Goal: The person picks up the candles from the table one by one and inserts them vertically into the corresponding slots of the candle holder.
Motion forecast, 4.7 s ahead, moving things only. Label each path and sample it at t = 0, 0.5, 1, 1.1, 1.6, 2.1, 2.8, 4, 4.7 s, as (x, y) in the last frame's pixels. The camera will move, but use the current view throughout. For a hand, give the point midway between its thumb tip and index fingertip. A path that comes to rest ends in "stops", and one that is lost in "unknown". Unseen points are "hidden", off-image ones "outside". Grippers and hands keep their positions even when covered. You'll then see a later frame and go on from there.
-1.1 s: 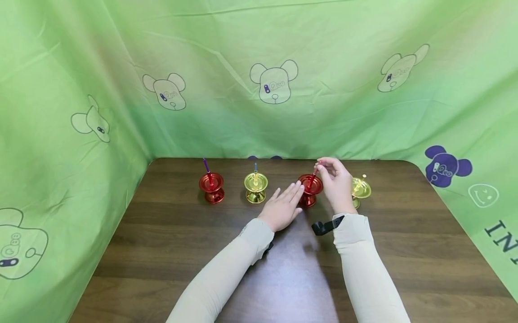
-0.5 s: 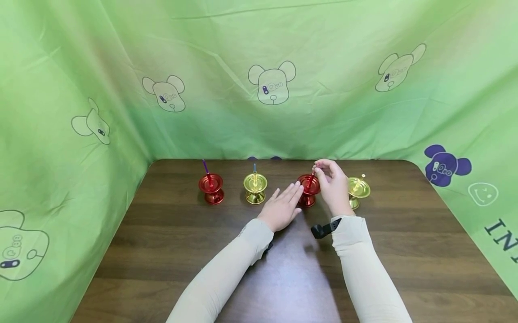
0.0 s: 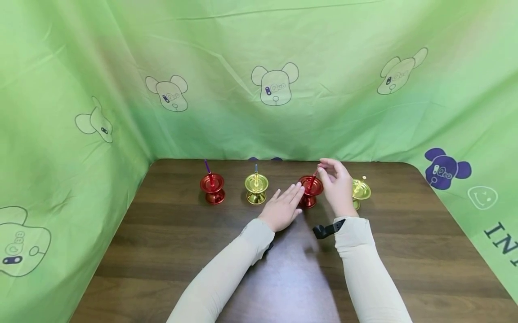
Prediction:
right hand: (334, 164) (345, 164) (358, 180) (360, 183) (368, 196) (375, 206) (366, 217) (366, 219) (368, 222)

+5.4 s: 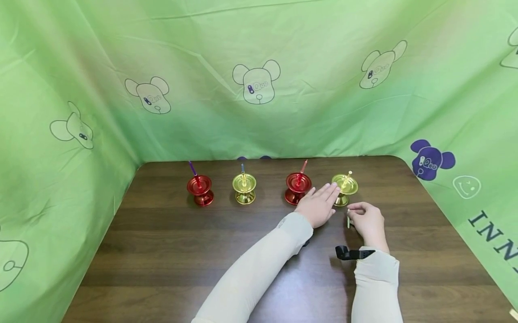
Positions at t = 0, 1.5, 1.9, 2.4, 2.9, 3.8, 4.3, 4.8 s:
light green candle: (348, 219) (356, 199) (361, 185) (361, 172) (355, 167) (352, 169) stops
right hand: (362, 210) (374, 190) (380, 177) (381, 163) (376, 158) (371, 159) stops

